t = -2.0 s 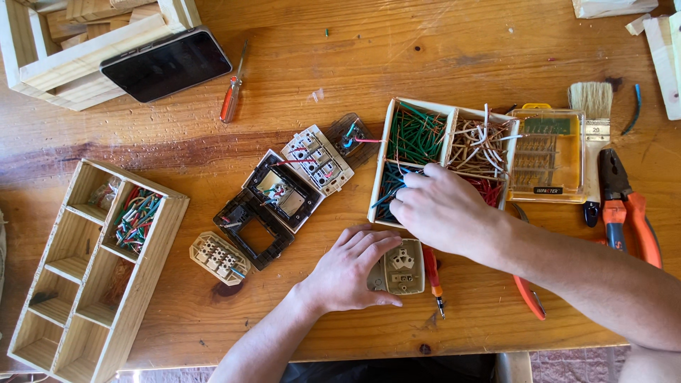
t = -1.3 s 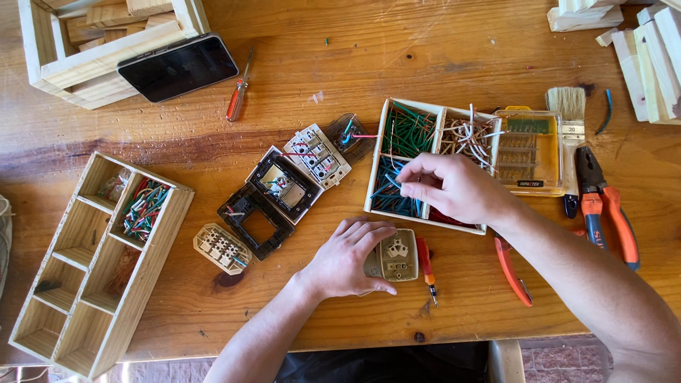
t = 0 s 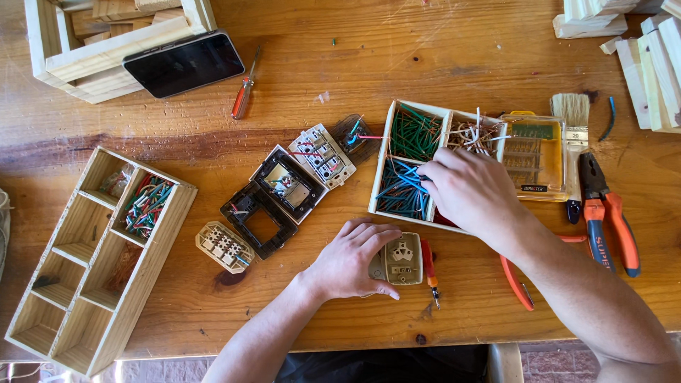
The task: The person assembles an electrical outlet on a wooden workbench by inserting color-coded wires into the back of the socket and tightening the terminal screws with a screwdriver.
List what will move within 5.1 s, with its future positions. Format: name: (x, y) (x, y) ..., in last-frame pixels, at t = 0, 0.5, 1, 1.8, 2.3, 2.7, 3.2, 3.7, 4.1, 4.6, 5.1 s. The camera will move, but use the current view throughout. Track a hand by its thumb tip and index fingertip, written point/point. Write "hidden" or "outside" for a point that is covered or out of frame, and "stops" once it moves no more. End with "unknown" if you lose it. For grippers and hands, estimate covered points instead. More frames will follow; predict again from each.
short blue wire: (411, 178) (428, 174) (443, 235) (431, 293) (414, 288) (415, 276) (366, 241) (386, 250) (389, 242) (386, 242) (389, 253)
left hand: (399, 301)/(398, 232) (398, 302)/(398, 232) (417, 261)/(411, 237) (419, 305)/(414, 297) (390, 279)/(394, 285) (409, 288)/(409, 273) (378, 253)/(373, 244) (393, 250)/(394, 245) (399, 242)/(394, 245) (395, 243)/(388, 246) (398, 257)/(389, 259)
right hand: (425, 184)/(428, 183) (451, 176)/(455, 179) (465, 239)/(465, 236) (446, 282)/(443, 306) (434, 293)/(437, 292) (430, 272)/(436, 270) (394, 285)/(399, 260) (401, 283)/(402, 271) (404, 281)/(402, 270) (404, 282)/(400, 270) (403, 286)/(401, 278)

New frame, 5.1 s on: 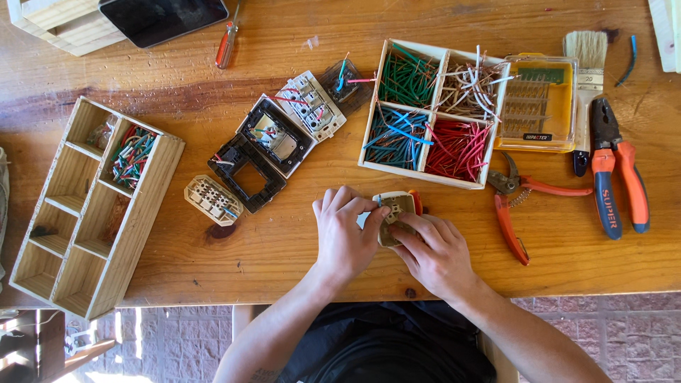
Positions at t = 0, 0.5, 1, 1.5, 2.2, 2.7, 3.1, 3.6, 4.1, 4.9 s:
short blue wire: (376, 204) (374, 219) (382, 220) (347, 244) (375, 263) (385, 261) (385, 255) (381, 241) (377, 220) hidden
left hand: (385, 209)/(376, 211) (384, 218)/(375, 224) (387, 219)/(381, 224) (355, 241)/(355, 238) (380, 259)/(374, 258) (379, 250)/(383, 252) (381, 249)/(383, 248) (378, 237)/(375, 237) (375, 222)/(373, 220) (361, 203)/(355, 212)
right hand: (391, 239)/(389, 231) (394, 241)/(392, 240) (394, 243)/(391, 239) (393, 241)/(390, 241) (392, 243)/(396, 242) (397, 241)/(398, 245) (399, 242)/(398, 246) (394, 234)/(393, 241) (394, 238)/(389, 234) (394, 238)/(387, 230)

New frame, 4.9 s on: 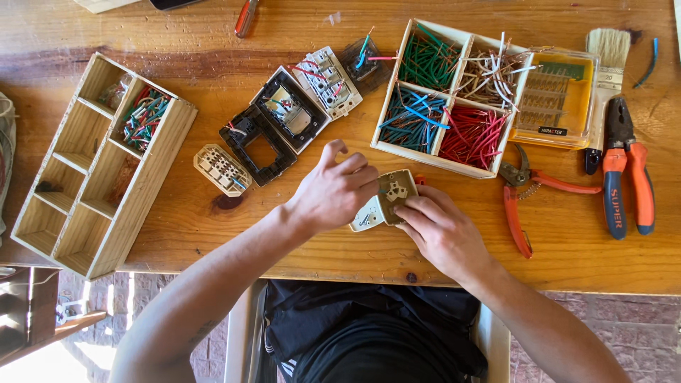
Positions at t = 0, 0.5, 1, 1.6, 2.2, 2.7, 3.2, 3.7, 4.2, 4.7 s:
short blue wire: hidden hidden (399, 220) (409, 220) (410, 220) (414, 218) (414, 216) (413, 221) (378, 193) hidden
left hand: (373, 180)/(365, 190) (379, 197)/(372, 201) (389, 216)/(389, 218) (401, 219)/(393, 218) (399, 210)/(397, 233) (404, 213)/(393, 218) (403, 214)/(397, 219) (401, 216)/(391, 221) (373, 189)/(370, 188) (359, 190)/(373, 191)
right hand: (401, 220)/(395, 210) (403, 224)/(404, 204) (411, 222)/(409, 217) (422, 221)/(424, 218) (422, 220)/(425, 220) (425, 219)/(423, 216) (427, 213)/(427, 211) (431, 220)/(430, 220) (401, 200)/(416, 191) (406, 196)/(413, 189)

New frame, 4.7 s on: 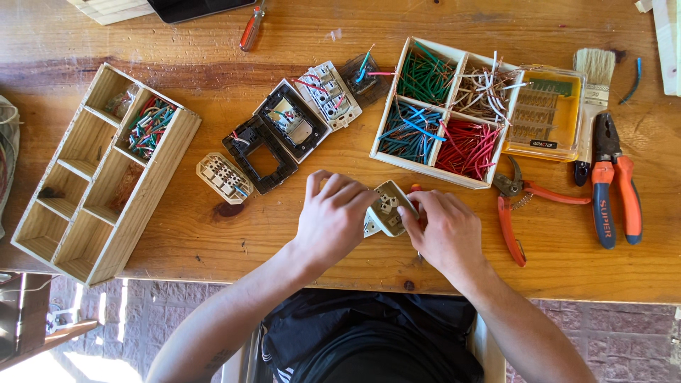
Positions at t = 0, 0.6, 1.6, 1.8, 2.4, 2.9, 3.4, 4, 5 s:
left hand: (360, 200)/(373, 201) (370, 215)/(379, 213) (376, 208)/(377, 205) (364, 194)/(361, 196) (360, 207)/(365, 209) (364, 210)/(368, 211) (366, 210)/(369, 209) (362, 213)/(364, 213) (377, 216)/(378, 182)
right hand: (405, 207)/(412, 200) (388, 213)/(393, 214) (393, 208)/(397, 222) (382, 224)/(402, 184) (381, 231)/(397, 196) (382, 232)/(398, 198) (381, 230)/(397, 201) (388, 228)/(402, 214) (372, 249)/(409, 208)

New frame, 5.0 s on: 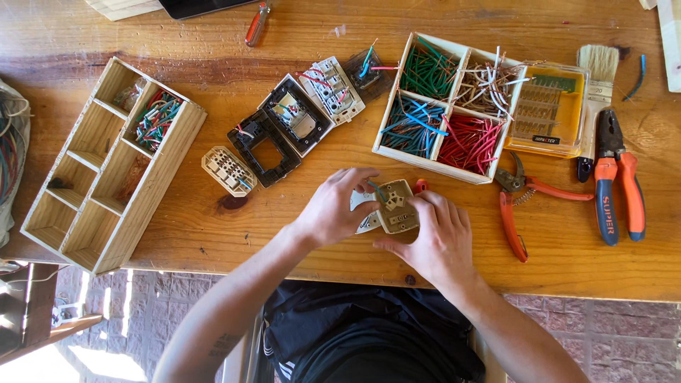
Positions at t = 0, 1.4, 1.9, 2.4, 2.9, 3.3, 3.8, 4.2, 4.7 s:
beige outlet socket: (397, 206) (398, 220) (400, 221) (399, 225) (398, 228) (398, 227) (400, 226) (405, 227) (406, 228)
short blue wire: (378, 191) (370, 201) (371, 202) (371, 207) (382, 214) (387, 234) stops
orange-red handled screwdriver: (420, 187) (431, 202) (417, 205) (400, 214) (401, 224) (401, 230) (394, 231) (394, 234) (406, 234)
left hand: (379, 209)/(380, 176) (386, 205)/(383, 200) (386, 208)/(383, 202) (388, 207)/(384, 204) (395, 216)/(392, 211) (410, 250)/(397, 213) (402, 259)/(389, 213) (401, 257)/(394, 215) (399, 250)/(395, 218)
right hand: (373, 241)/(410, 201) (426, 219)/(435, 191) (414, 210)/(440, 191) (399, 219)/(410, 213) (404, 230)/(409, 224) (403, 237)/(412, 230) (401, 243)/(399, 232) (407, 241)/(401, 236) (420, 239)/(421, 230)

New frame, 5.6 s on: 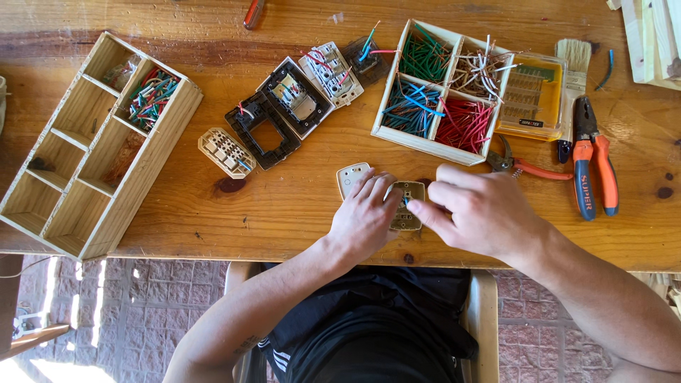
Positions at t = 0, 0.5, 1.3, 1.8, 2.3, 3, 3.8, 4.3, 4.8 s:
orange-red handled screwdriver: (415, 205) (429, 209) (427, 199) (426, 194) (419, 198) stops
left hand: (397, 227)/(397, 194) (390, 212)/(399, 194) (393, 220)/(395, 192) (400, 235)/(395, 188) (397, 230)/(395, 193) (396, 230)/(394, 192) (398, 228)/(394, 190) (398, 229)/(394, 192) (397, 223)/(395, 191)
right hand: (408, 203)/(448, 211) (418, 208)/(423, 216) (424, 209)/(410, 203) (415, 199)/(464, 203) (428, 201)/(436, 194) (423, 199)/(448, 187) (423, 203)/(439, 187) (418, 201)/(447, 194) (410, 203)/(444, 200)

